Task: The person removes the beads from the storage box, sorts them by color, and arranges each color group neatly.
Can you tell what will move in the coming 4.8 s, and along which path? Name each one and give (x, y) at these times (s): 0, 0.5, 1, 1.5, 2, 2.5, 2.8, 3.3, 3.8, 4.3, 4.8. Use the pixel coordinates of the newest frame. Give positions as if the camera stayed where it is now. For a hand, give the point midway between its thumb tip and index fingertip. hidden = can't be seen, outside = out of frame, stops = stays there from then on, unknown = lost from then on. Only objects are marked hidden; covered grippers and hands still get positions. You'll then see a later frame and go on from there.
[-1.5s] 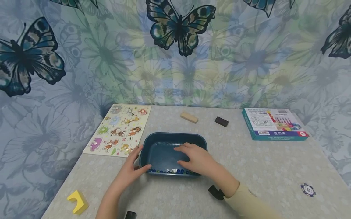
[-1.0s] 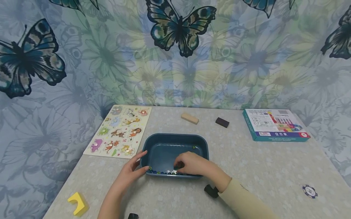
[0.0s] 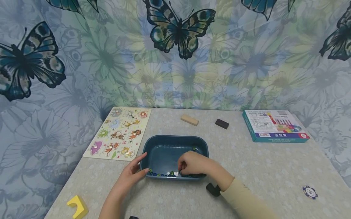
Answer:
blue glass bead: (179, 171) (204, 146) (216, 146) (217, 149) stops
blue glass bead: hidden hidden hidden hidden hidden hidden hidden hidden hidden (198, 155) (223, 148)
right hand: (176, 171) (200, 147) (212, 147) (213, 149) (209, 143) (187, 158) (184, 168) (187, 173) (186, 174) (195, 156) (219, 148)

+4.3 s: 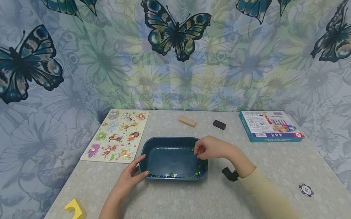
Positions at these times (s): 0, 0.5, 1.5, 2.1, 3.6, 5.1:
blue glass bead: (196, 156) (221, 148) stops
green glass bead: hidden hidden hidden hidden (199, 151) (217, 156)
right hand: (193, 156) (217, 149) (215, 147) (179, 163) (195, 153) (213, 156)

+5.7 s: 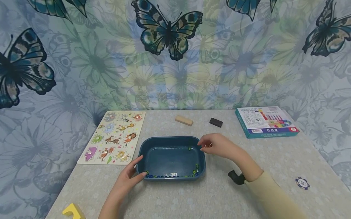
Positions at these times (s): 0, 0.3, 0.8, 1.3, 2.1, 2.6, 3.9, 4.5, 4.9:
green glass bead: hidden hidden hidden hidden (180, 171) (205, 150) (217, 154) stops
right hand: (195, 148) (184, 161) (185, 172) (185, 175) (177, 171) (201, 151) (213, 152) (185, 159) (169, 171)

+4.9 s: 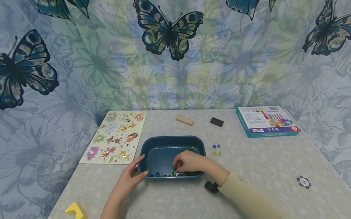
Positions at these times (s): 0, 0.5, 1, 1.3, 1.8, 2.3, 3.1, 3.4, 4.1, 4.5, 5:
green glass bead: (174, 173) (180, 167) (187, 161) (209, 149) (225, 154) stops
right hand: (171, 170) (170, 173) (182, 161) (204, 150) (221, 153) (219, 154) (219, 150) (204, 152) (188, 168) (190, 171) (186, 175)

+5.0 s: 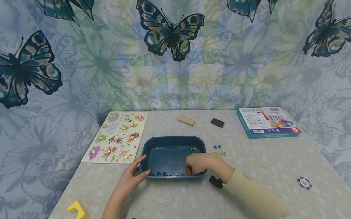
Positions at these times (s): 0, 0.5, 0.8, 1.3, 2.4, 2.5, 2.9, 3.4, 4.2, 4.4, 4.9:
green glass bead: hidden (192, 164) (214, 151) (231, 154) hidden hidden hidden (230, 153) stops
blue glass bead: hidden hidden hidden hidden hidden hidden hidden hidden (188, 161) (198, 154) (223, 144)
right hand: (187, 174) (188, 165) (210, 153) (228, 154) (206, 148) (200, 150) (183, 163) (181, 174) (183, 163) (195, 155) (219, 146)

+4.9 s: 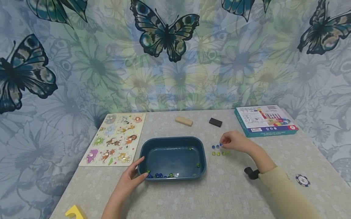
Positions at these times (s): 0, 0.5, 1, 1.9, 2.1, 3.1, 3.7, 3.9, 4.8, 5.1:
green glass bead: hidden hidden hidden hidden hidden hidden (185, 156) (205, 150) (233, 153) (233, 153)
right hand: (217, 145) (218, 147) (218, 146) (178, 161) (171, 169) (165, 176) (181, 158) (201, 151) (228, 154) (228, 153)

